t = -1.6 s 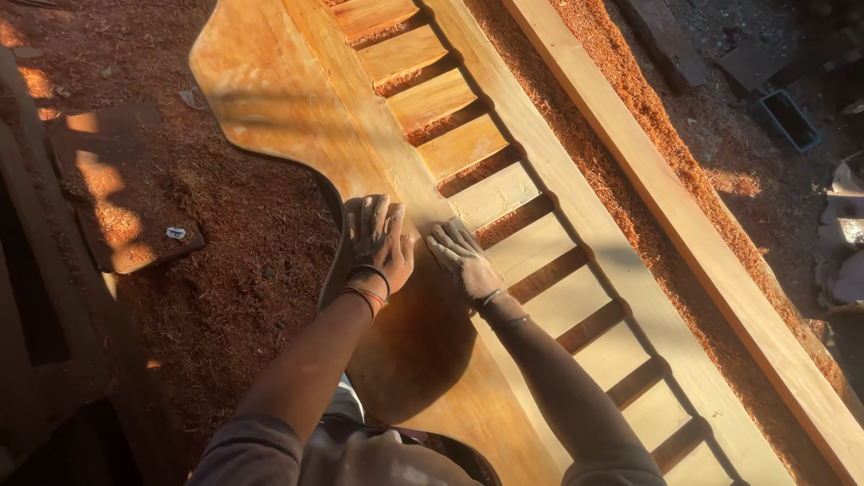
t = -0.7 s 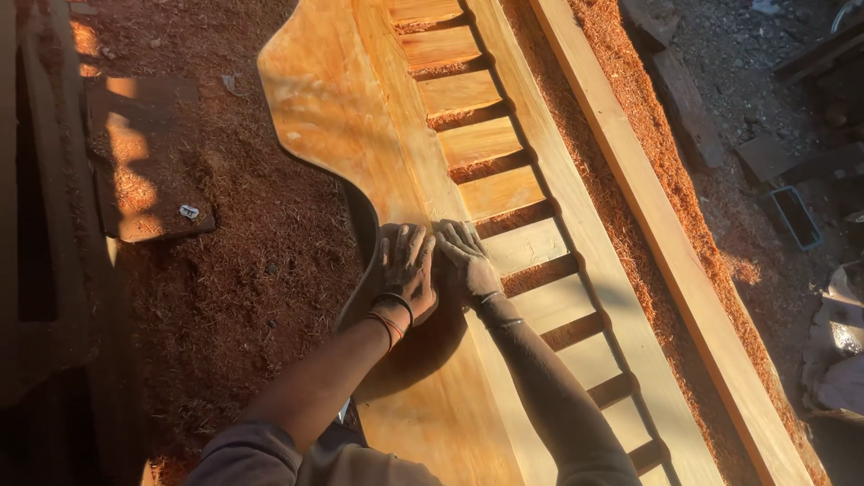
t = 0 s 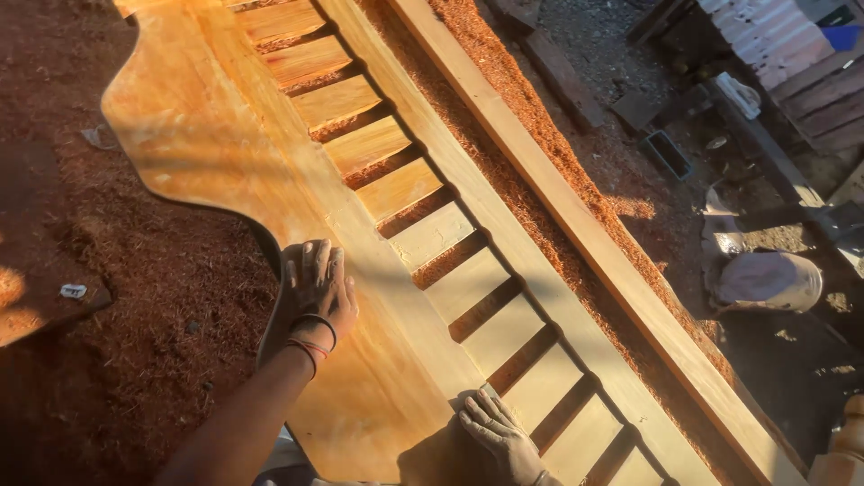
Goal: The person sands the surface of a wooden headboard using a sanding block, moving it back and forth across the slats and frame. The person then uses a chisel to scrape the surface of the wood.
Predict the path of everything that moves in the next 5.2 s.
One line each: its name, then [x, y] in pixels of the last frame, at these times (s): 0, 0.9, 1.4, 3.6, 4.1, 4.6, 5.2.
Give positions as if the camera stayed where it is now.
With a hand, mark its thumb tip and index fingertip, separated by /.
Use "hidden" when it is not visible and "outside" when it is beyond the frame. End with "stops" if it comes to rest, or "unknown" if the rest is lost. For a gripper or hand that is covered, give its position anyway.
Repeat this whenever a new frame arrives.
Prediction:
grey-green sandpaper piece: [475, 402] [398, 287] [486, 420] [478, 406] [489, 428] [504, 424] outside
left hand: [350, 279]/[338, 249] [339, 272]/[329, 240] [336, 272]/[327, 242] [439, 398]/[472, 419] [454, 422]/[488, 441] [451, 422]/[495, 440] outside
right hand: [475, 438]/[460, 409] [398, 324]/[381, 301] [478, 455]/[461, 426] unknown

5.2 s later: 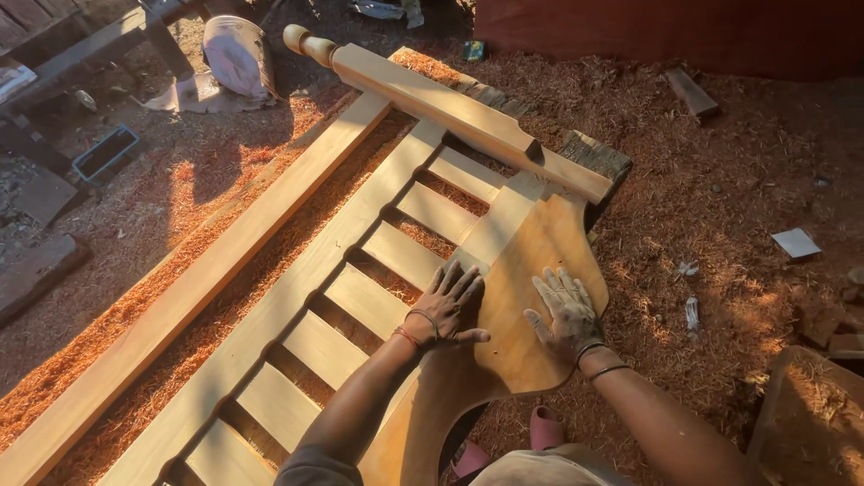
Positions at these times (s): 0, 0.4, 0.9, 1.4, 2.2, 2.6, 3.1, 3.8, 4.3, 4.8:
grey-green sandpaper piece: [460, 271] [416, 347] [496, 234] [479, 259] [517, 206] [502, 232] [512, 217] [508, 224] [507, 230] [525, 202]
left hand: [483, 346]/[472, 280] [438, 433]/[429, 352] [527, 290]/[509, 239] [509, 315]/[493, 263] [539, 250]/[526, 212] [528, 279]/[512, 232] [539, 268]/[521, 222] [539, 269]/[521, 224] [538, 279]/[520, 230] [549, 241]/[530, 206]
right hand: [528, 311]/[538, 276] [531, 316]/[542, 282] [533, 315]/[546, 277] [546, 325]/[545, 287] [552, 329]/[549, 295] [554, 329]/[548, 299] stops

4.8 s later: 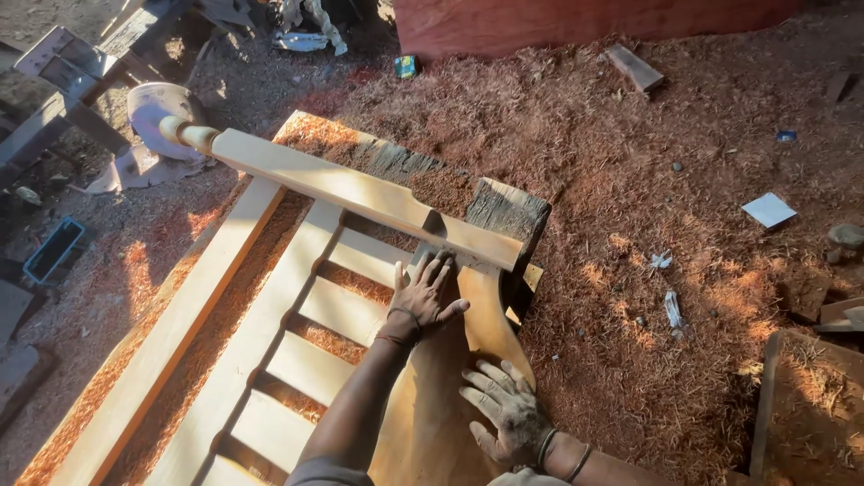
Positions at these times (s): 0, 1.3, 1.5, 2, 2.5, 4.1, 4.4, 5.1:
grey-green sandpaper piece: [435, 262] [397, 355] [355, 447] [397, 360] [396, 356] [358, 421] [411, 325] [366, 362]
left hand: [465, 306]/[444, 263] [444, 413]/[418, 344] outside/[377, 434] [448, 419]/[425, 344] [433, 425]/[414, 348] [373, 479]/[374, 422] [427, 357]/[432, 323] [394, 433]/[386, 357]
right hand: [472, 424]/[465, 387] [495, 404]/[490, 371] [501, 406]/[495, 372] [504, 396]/[498, 371] [503, 403]/[496, 371] [492, 400]/[482, 366] unknown

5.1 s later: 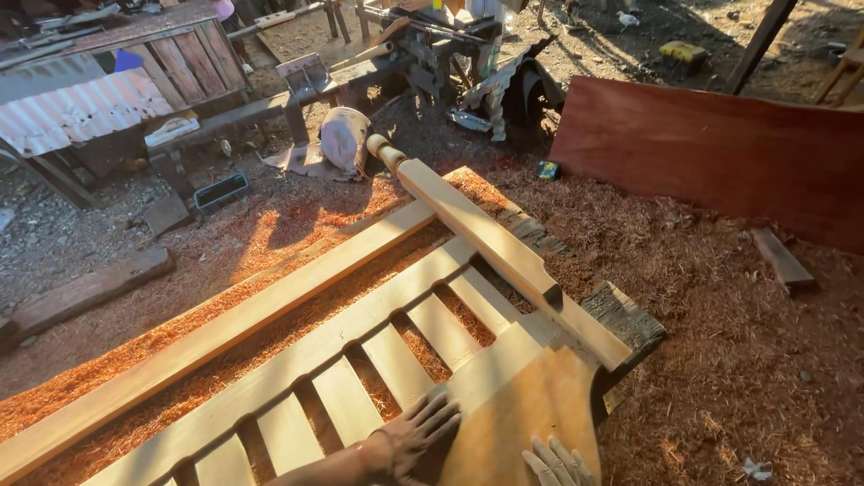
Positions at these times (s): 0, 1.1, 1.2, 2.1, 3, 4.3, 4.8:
grey-green sandpaper piece: [439, 404] [461, 411] [481, 393] [542, 356] [381, 480] [429, 443] [500, 381]
left hand: outside/[458, 409] outside/[480, 413] [492, 484]/[496, 394] [565, 427]/[557, 360] outside outside/[451, 445] [510, 460]/[519, 382]

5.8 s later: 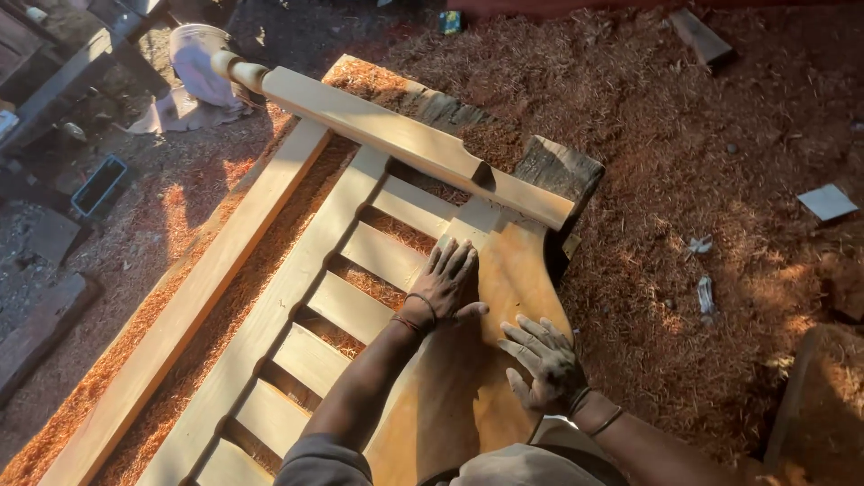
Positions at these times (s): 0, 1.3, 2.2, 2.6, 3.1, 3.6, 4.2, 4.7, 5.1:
grey-green sandpaper piece: [455, 254] [401, 346] [440, 267] [349, 419] [393, 344] [358, 405] [467, 236] [375, 391] [458, 248]
left hand: [483, 316]/[467, 255] [429, 414]/[415, 344] [470, 325]/[454, 265] [361, 449]/[363, 422] [425, 424]/[410, 344] outside/[379, 401] [500, 288]/[479, 235] [409, 466]/[390, 388] [489, 305]/[472, 249]
right hand: [511, 370]/[503, 341] [507, 378]/[499, 350] [499, 376]/[494, 347] [501, 377]/[497, 349] [499, 381]/[495, 354] stops

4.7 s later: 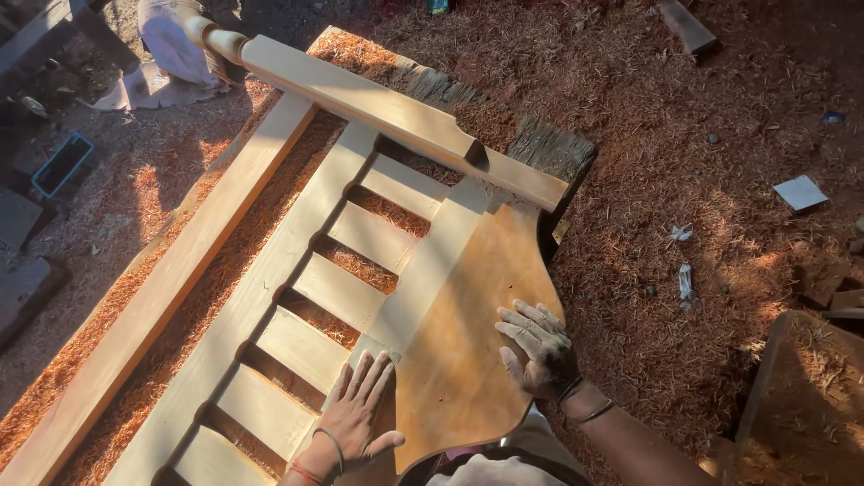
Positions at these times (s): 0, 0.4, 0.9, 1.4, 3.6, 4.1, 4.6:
grey-green sandpaper piece: [373, 360] [456, 217] [373, 359] [467, 206] [429, 299] [436, 301] [443, 301]
left hand: [409, 434]/[388, 357] [488, 274]/[470, 219] [408, 432]/[391, 356] [496, 261]/[476, 209] [472, 339]/[456, 310] [474, 320]/[458, 314] [447, 317]/[417, 303]

